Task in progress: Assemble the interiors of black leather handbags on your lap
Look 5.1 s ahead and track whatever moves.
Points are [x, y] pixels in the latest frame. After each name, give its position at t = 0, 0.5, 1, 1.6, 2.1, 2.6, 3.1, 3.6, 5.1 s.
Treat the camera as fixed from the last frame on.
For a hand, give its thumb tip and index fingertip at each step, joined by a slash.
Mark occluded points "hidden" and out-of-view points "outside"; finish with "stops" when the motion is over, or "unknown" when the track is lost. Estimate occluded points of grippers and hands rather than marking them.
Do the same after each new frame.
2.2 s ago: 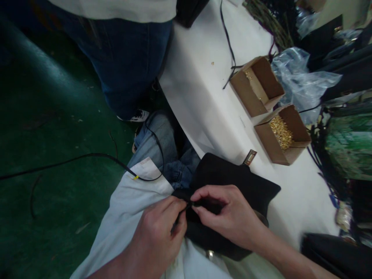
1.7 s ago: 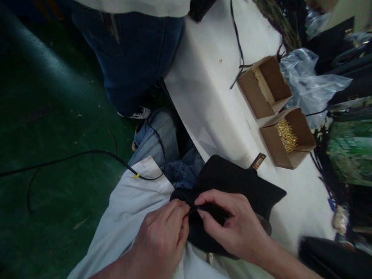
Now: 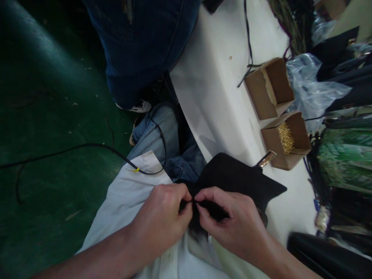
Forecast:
black leather handbag: [224, 195] [223, 199] [220, 198] [219, 199] [220, 201] [217, 204] [215, 205] [214, 205] [217, 201]
left hand: [186, 203]/[193, 206] [187, 198]/[191, 206] [187, 190]/[191, 197] [186, 187]/[189, 194] [187, 180]/[183, 186] [187, 180]/[187, 187] [186, 178]/[184, 183] [188, 179]/[184, 183] [188, 184]/[192, 190]
right hand: [204, 205]/[196, 205] [204, 199]/[201, 195] [202, 195]/[200, 189] [199, 192]/[200, 185] [197, 186]/[199, 178] [197, 184]/[197, 175] [194, 183]/[193, 176] [195, 184]/[192, 177] [196, 188]/[195, 181]

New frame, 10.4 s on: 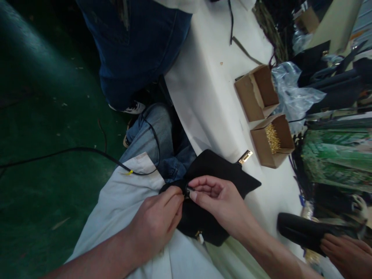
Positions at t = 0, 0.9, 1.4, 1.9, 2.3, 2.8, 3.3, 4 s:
black leather handbag: [206, 198] [203, 190] [217, 189] [233, 199] [231, 199] [239, 203] [235, 201] [230, 195]
left hand: [179, 202]/[184, 210] [184, 216]/[193, 208] [212, 210]/[226, 217] [216, 218]/[239, 233] [221, 221]/[232, 229] [234, 225]/[238, 221] [239, 229]/[243, 214] [220, 217]/[233, 211]
right hand: [188, 193]/[188, 187] [193, 197]/[194, 191] [230, 193]/[222, 188] [239, 209]/[240, 200] [237, 211]/[240, 203] [242, 207]/[242, 200] [246, 202]/[248, 186] [235, 199]/[245, 193]

